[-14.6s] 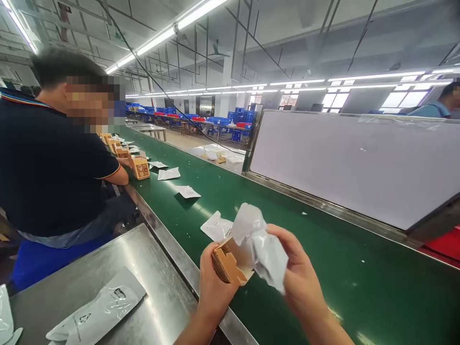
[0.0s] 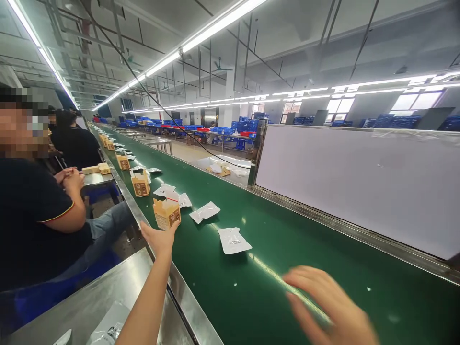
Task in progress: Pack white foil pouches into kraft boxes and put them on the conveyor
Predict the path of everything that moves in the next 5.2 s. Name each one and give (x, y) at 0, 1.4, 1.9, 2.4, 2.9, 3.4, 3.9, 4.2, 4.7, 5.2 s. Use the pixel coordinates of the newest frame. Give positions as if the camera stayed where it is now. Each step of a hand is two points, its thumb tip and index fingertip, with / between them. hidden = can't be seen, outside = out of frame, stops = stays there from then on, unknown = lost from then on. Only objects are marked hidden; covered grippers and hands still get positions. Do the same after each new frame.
kraft box: (167, 213) (258, 302) hidden hidden hidden hidden hidden hidden hidden hidden
kraft box: (141, 183) (141, 183) (141, 183) (141, 183) (156, 197) (248, 277) (272, 322) (288, 332) hidden hidden
white foil pouch: (205, 212) (205, 212) (205, 212) (205, 212) (242, 249) (292, 270) (308, 335) hidden hidden hidden
left hand: (177, 221)/(141, 221) (242, 314)/(243, 286) outside/(270, 302) (166, 213)/(138, 216) (166, 202)/(147, 200) (251, 297)/(237, 259) (257, 341)/(255, 292) outside/(274, 313) outside/(285, 334) (203, 279)/(194, 261)
right hand: (265, 284)/(258, 265) (265, 335)/(245, 303) unknown

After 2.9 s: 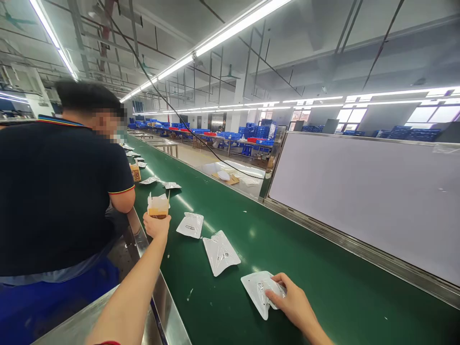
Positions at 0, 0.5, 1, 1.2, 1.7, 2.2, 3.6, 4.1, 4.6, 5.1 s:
kraft box: (158, 208) outside outside outside hidden hidden hidden hidden hidden hidden
bunch of white foil pouches: (190, 225) (190, 225) (190, 225) (190, 225) (190, 225) (190, 225) (204, 222) (168, 315) hidden hidden
left hand: (169, 216)/(148, 212) outside/(264, 323) outside outside outside outside/(200, 309) (216, 231)/(212, 226) (192, 294)/(185, 291) unknown

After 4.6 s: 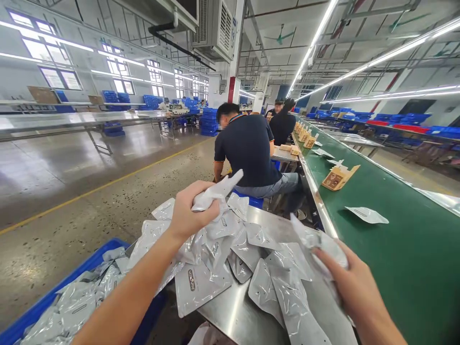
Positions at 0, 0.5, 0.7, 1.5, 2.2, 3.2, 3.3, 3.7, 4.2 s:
bunch of white foil pouches: (216, 193) (225, 222) (232, 221) hidden hidden hidden hidden hidden hidden
kraft box: (338, 177) (338, 177) (338, 177) (338, 177) (338, 177) (338, 177) (338, 177) (338, 177) (434, 218)
white foil pouch: (367, 215) (367, 215) (367, 215) (367, 215) (367, 215) (367, 215) (367, 215) (415, 293) (417, 311)
left hand: (219, 201)/(220, 194) (224, 235)/(230, 222) (230, 243)/(234, 222) (236, 236)/(244, 231) (235, 242)/(240, 231) unknown

